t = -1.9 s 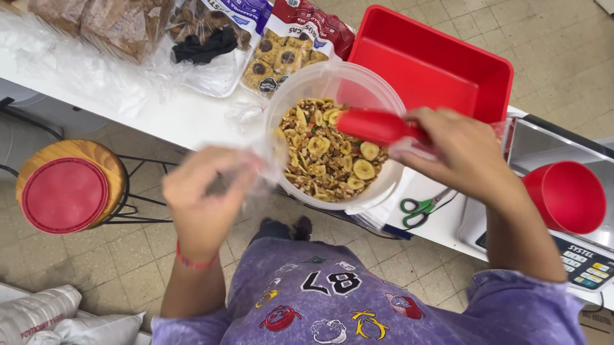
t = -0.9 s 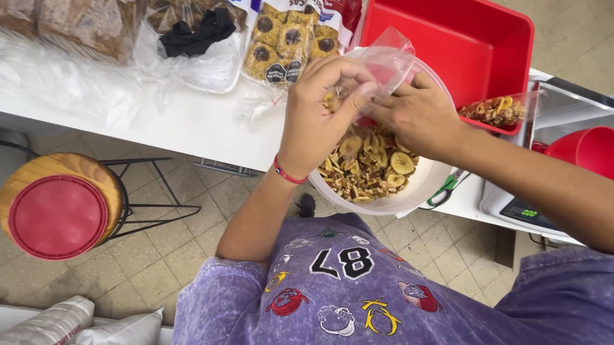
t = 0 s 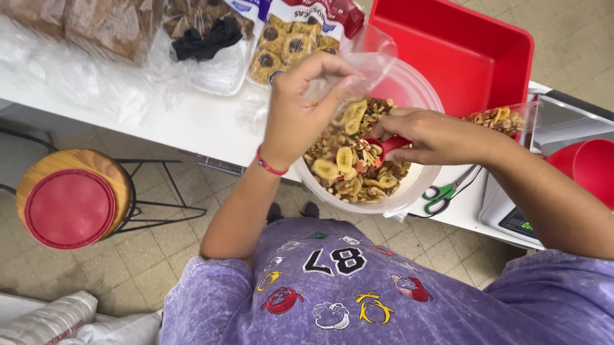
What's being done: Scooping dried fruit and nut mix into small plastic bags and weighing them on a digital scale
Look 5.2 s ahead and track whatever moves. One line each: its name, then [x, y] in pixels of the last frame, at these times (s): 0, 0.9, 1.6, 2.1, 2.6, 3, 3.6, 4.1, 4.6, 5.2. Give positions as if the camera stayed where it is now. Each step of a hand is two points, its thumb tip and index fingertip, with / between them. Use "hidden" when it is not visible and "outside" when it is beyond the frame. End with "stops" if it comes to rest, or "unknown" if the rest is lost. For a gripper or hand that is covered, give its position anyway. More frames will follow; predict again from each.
red plastic scoop: [372, 153] [458, 98] [399, 142] [406, 139] [385, 147] [426, 120] [432, 90] [387, 90] [429, 46] [468, 42]
small clear plastic bag: [353, 77] [363, 126] [353, 128] [366, 99] [373, 102] [375, 90] [375, 102] [371, 99] [363, 90] [377, 120]
left hand: [354, 80]/[355, 73] [380, 117]/[372, 119] [384, 111]/[385, 110] [359, 93]/[359, 97] [367, 108]/[365, 108] [354, 94]/[352, 96] [378, 117]/[374, 94] [390, 114]/[376, 71] [405, 123]/[364, 21] [391, 174]/[403, 131]
right hand: [386, 160]/[374, 142] [491, 117]/[489, 92] [418, 141]/[408, 124] [429, 138]/[420, 122] [409, 144]/[398, 128] [450, 123]/[440, 107] [460, 100]/[458, 83] [397, 98]/[400, 73] [430, 48]/[378, 32] [521, 63]/[468, 43]

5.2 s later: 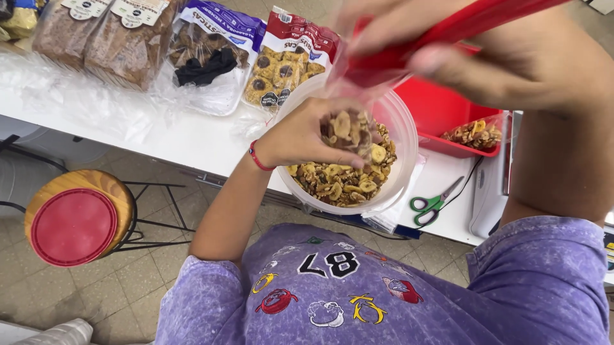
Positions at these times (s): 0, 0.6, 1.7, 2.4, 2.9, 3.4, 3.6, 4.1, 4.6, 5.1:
red plastic scoop: [413, 50] [340, 132] [335, 169] [472, 77] [373, 77] [482, 18] [367, 135] [334, 140] [344, 145] [345, 139]
small clear plastic bag: [347, 120] [311, 94] [324, 101] [333, 89] [344, 100] [334, 84] [331, 79] [328, 77] [326, 81] [327, 84]
left hand: [363, 168]/[370, 128] [340, 125]/[318, 73] [341, 122]/[320, 80] [327, 119]/[320, 73] [346, 131]/[332, 86] [346, 121]/[332, 73] [345, 115]/[324, 61] [339, 108]/[318, 61] [344, 117]/[318, 63] [345, 118]/[319, 67]
right hand: [456, 64]/[413, 51] [355, 138]/[350, 134] [350, 169]/[342, 163] [504, 83]/[502, 59] [412, 46]/[407, 39] [489, 21]/[542, 59] [404, 129]/[381, 115] [344, 125]/[350, 129] [364, 136]/[347, 123] [364, 130]/[357, 124]

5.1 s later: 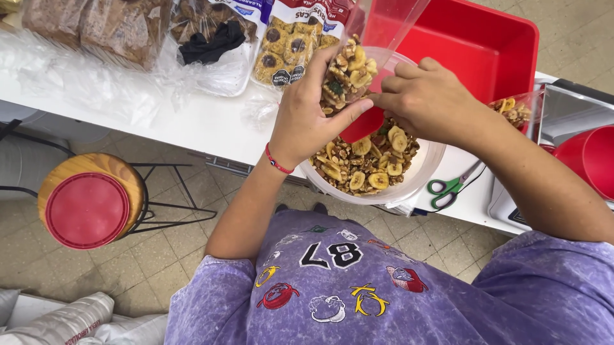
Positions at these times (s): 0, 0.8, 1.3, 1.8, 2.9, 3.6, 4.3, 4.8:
red plastic scoop: [365, 123] [343, 136] [457, 57] outside outside outside outside outside
small clear plastic bag: [353, 65] [350, 63] [329, 60] [351, 67] outside [607, 180] outside outside
left hand: [372, 104]/[345, 46] [369, 102]/[339, 51] [344, 96]/[317, 44] [363, 99]/[343, 49] outside [584, 208]/[590, 180] [576, 204]/[578, 178] [543, 222]/[551, 196]
right hand: [385, 112]/[378, 105] [358, 129]/[365, 121] [503, 57]/[474, 22] outside outside outside outside outside

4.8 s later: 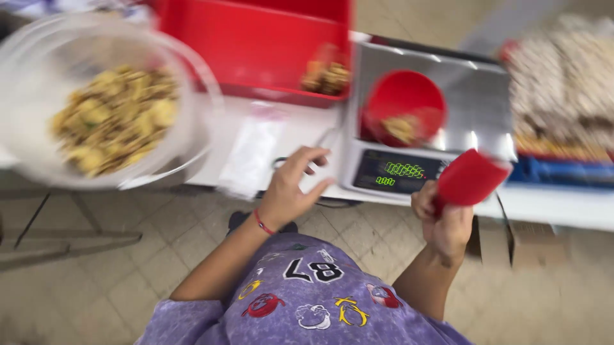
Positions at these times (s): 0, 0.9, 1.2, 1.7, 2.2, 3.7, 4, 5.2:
red plastic scoop: [468, 180] [100, 89] [109, 95] [119, 101] [127, 108] [407, 189] [496, 152] outside
left hand: [334, 181]/[329, 151] outside outside outside outside [314, 177]/[326, 172] [412, 106]/[437, 109] [417, 142]/[425, 75]
right hand: [460, 201]/[428, 192] [121, 69]/[125, 69] [127, 86]/[122, 75] [142, 101]/[152, 97] [146, 105]/[150, 98] [427, 215]/[444, 202] [524, 170]/[545, 169] [570, 258]/[576, 249]

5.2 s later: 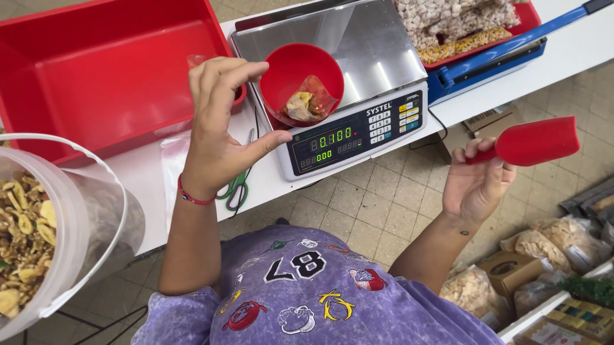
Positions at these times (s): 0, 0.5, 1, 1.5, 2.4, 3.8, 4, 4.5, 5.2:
red plastic scoop: [530, 143] [510, 129] [493, 126] [466, 113] [401, 115] [161, 178] [165, 179] [166, 180] [167, 185]
small clear plastic bag: [309, 102] [309, 102] [308, 100] [237, 24] [199, 87] [198, 92] stops
small clear plastic bag: hidden hidden hidden hidden hidden [183, 209] [183, 209] [183, 209] [179, 222]
left hand: [293, 137]/[265, 68] [295, 141]/[277, 65] [314, 131]/[314, 70] outside [170, 74]/[172, 77] [176, 240]/[174, 249] [183, 247]/[182, 250] [179, 242]/[179, 244] [177, 255]/[179, 255]
right hand: [494, 159]/[497, 146] [482, 147]/[481, 132] [469, 142]/[472, 125] [445, 133]/[447, 115] [391, 134]/[391, 111] [176, 195]/[188, 193] [182, 195]/[194, 192] [182, 197]/[195, 194] [186, 198]/[199, 194]

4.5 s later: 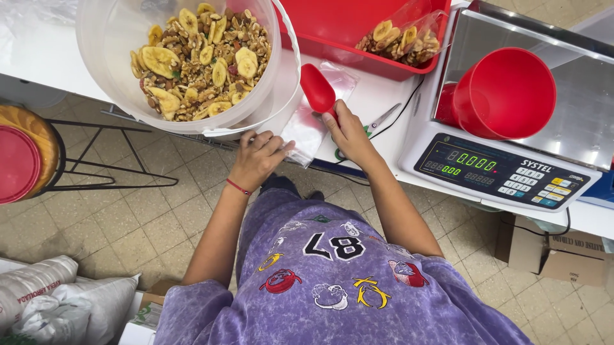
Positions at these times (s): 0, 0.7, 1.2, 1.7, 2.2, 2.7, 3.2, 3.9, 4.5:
red plastic scoop: [319, 91] [315, 96] [314, 98] [313, 100] [391, 142] [483, 138] [506, 166] [379, 154] [114, 248]
small clear plastic bag: [312, 125] [308, 132] [305, 137] [293, 157] [332, 169] [369, 162] [373, 157] [311, 202] [107, 175]
left hand: [287, 149]/[286, 150] [285, 158]/[285, 159] [284, 170]/[282, 169] [268, 184]/[258, 185] [318, 166]/[306, 131] [357, 173]/[364, 167] [340, 155]/[346, 151] [305, 181]/[288, 130] [121, 158]/[142, 134]
right hand: [322, 114]/[329, 119] [323, 117]/[330, 122] [322, 120]/[330, 123] [321, 121]/[329, 123] [331, 149]/[341, 159] [403, 134]/[420, 152] [437, 156]/[445, 171] [333, 194]/[331, 188] [100, 233]/[111, 231]

